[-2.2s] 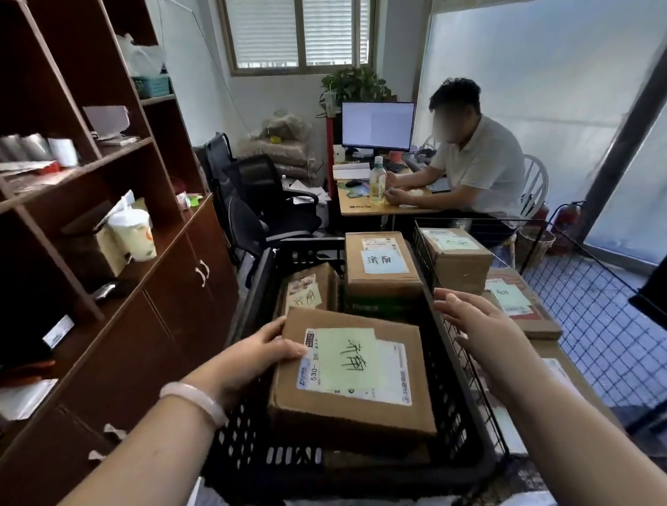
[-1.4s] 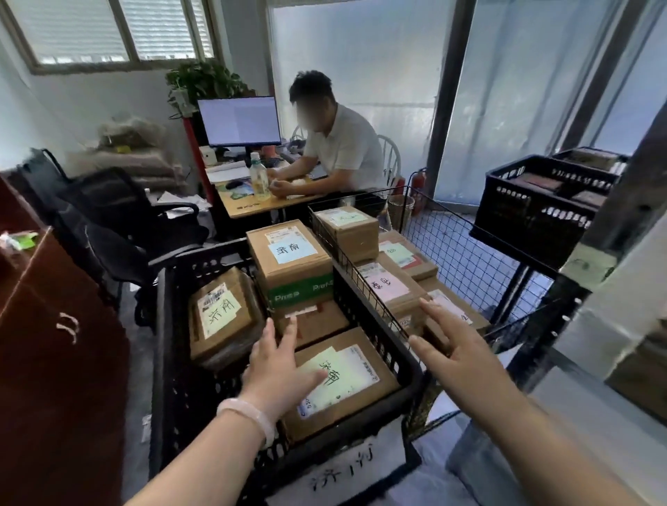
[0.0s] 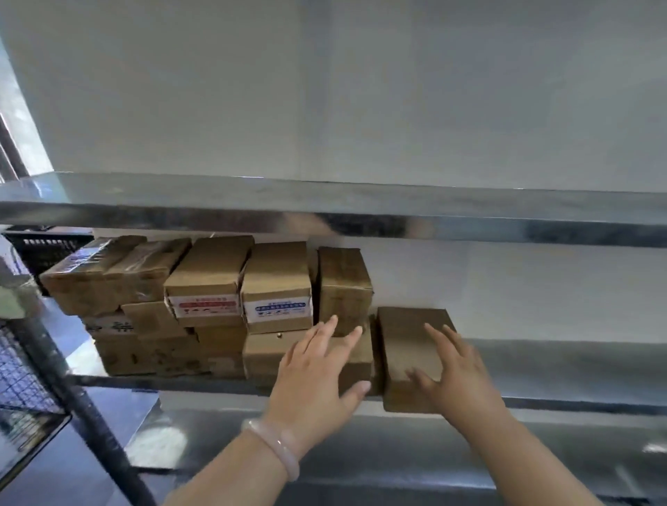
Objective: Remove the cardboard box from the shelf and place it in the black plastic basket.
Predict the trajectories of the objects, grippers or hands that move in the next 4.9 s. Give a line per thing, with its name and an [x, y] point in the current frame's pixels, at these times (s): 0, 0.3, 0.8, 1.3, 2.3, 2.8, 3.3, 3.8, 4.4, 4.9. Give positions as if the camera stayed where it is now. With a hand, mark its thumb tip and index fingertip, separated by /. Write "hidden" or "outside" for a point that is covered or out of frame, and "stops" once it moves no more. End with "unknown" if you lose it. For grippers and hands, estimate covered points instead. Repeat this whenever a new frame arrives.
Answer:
large cardboard box with pink note: [415, 355] [415, 355] [428, 343] [484, 340] outside hidden hidden hidden hidden hidden
left hand: [369, 374]/[362, 317] [421, 387]/[418, 335] [437, 374]/[419, 337] [455, 369]/[438, 317] outside unknown
right hand: [409, 365]/[428, 318] [444, 360]/[470, 340] [450, 362]/[456, 362] [544, 375]/[533, 370] outside/[21, 381] unknown

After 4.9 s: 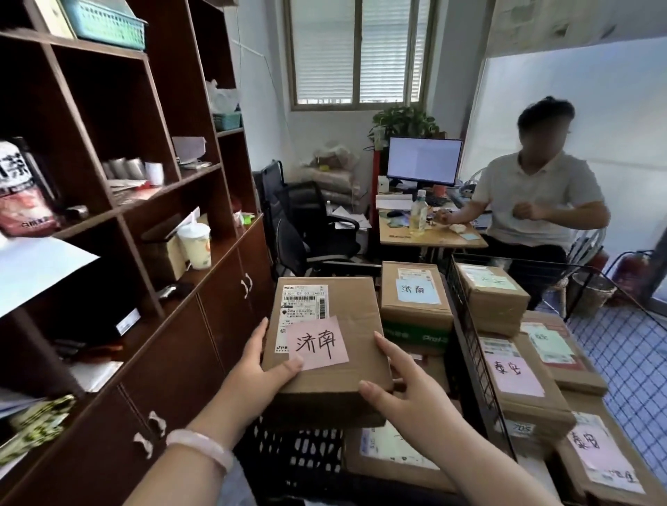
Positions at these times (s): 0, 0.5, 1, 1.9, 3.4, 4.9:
large cardboard box with pink note: [328, 344] [332, 283] [337, 301] stops
left hand: [307, 357]/[271, 313] [314, 292]/[290, 264] [327, 306]/[309, 283] outside unknown
right hand: [358, 380]/[377, 325] [347, 295]/[366, 266] [346, 295]/[358, 281] outside unknown

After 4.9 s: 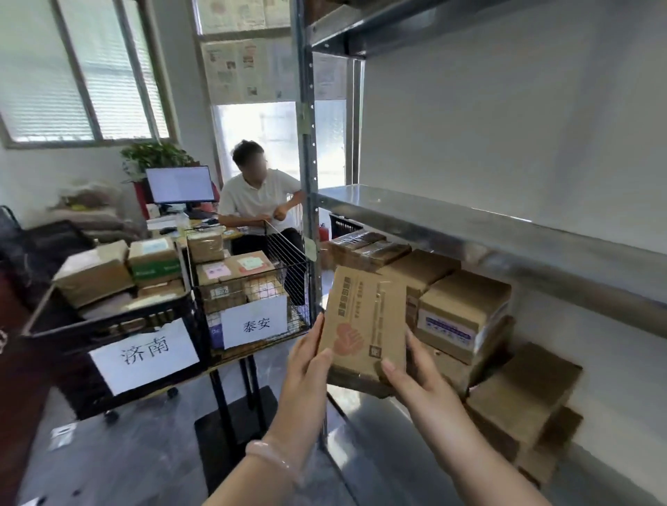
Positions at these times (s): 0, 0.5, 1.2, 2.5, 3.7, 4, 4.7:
small taped cardboard box with large blue note: [364, 329] [206, 301] [135, 281] [169, 270] hidden hidden hidden
left hand: [330, 344]/[331, 316] [206, 322]/[182, 290] [113, 284]/[101, 279] [162, 262]/[158, 251] [349, 339]/[369, 298] [470, 409]/[493, 361] [556, 437]/[556, 381]
right hand: [376, 359]/[396, 316] [207, 310]/[206, 283] [159, 281]/[158, 264] [184, 251]/[188, 238] [357, 347]/[392, 311] [486, 423]/[535, 384] [588, 479]/[633, 447]

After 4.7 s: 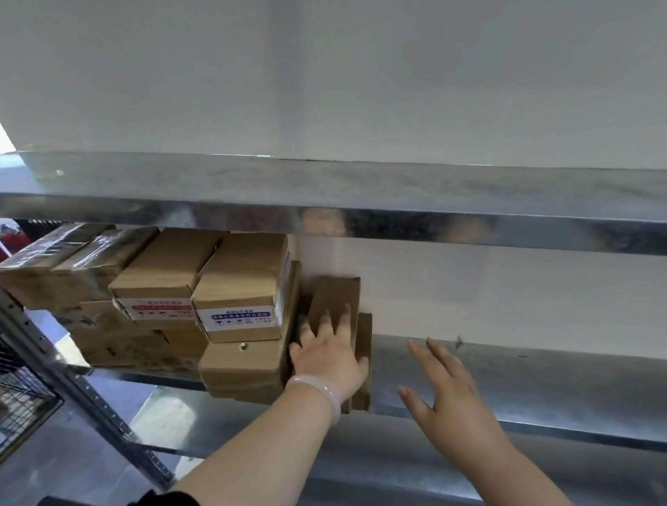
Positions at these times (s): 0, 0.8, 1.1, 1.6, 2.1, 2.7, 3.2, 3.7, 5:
long cardboard box with blue logo and pink note: [333, 323] [300, 383] [64, 440] outside outside hidden outside outside hidden
left hand: [366, 356]/[348, 306] [289, 414]/[277, 337] [39, 477]/[76, 400] outside unknown
right hand: [399, 382]/[412, 332] [341, 426]/[373, 360] outside/[165, 415] outside outside outside outside outside [97, 497]/[137, 392]

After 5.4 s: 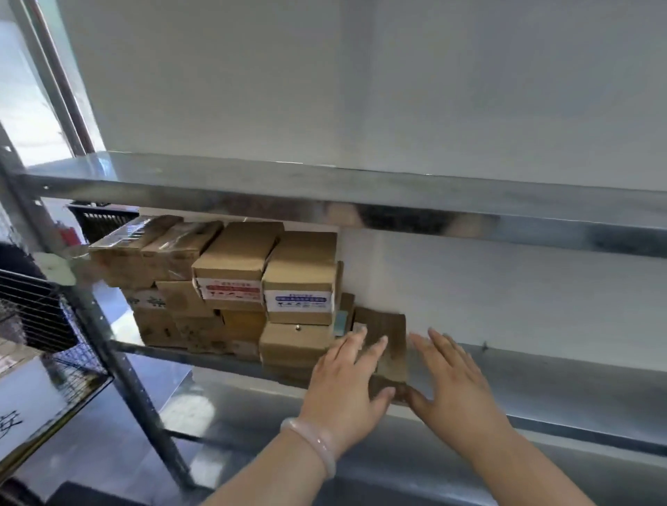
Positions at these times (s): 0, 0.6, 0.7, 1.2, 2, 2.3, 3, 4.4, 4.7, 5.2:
small cardboard box with red print and blue note: [381, 347] [383, 343] [394, 346] [410, 352] [383, 333] [264, 360] outside outside outside outside
left hand: [394, 380]/[385, 327] [413, 367]/[394, 338] [423, 375]/[405, 344] [431, 375]/[403, 336] [322, 353]/[348, 342] [208, 444]/[207, 351] outside outside outside outside
right hand: [395, 383]/[411, 329] [447, 379]/[449, 341] [447, 378]/[448, 342] [452, 376]/[453, 343] [409, 373]/[429, 316] [250, 417]/[281, 334] outside outside outside outside

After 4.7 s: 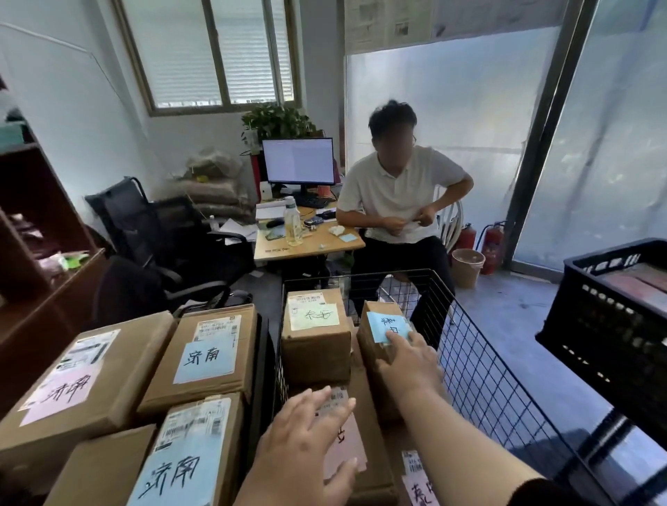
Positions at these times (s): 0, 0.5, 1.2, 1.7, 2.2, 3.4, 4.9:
left hand: [362, 438]/[358, 376] [355, 459]/[353, 389] outside unknown
right hand: [379, 358]/[389, 326] [364, 360]/[380, 322] outside unknown

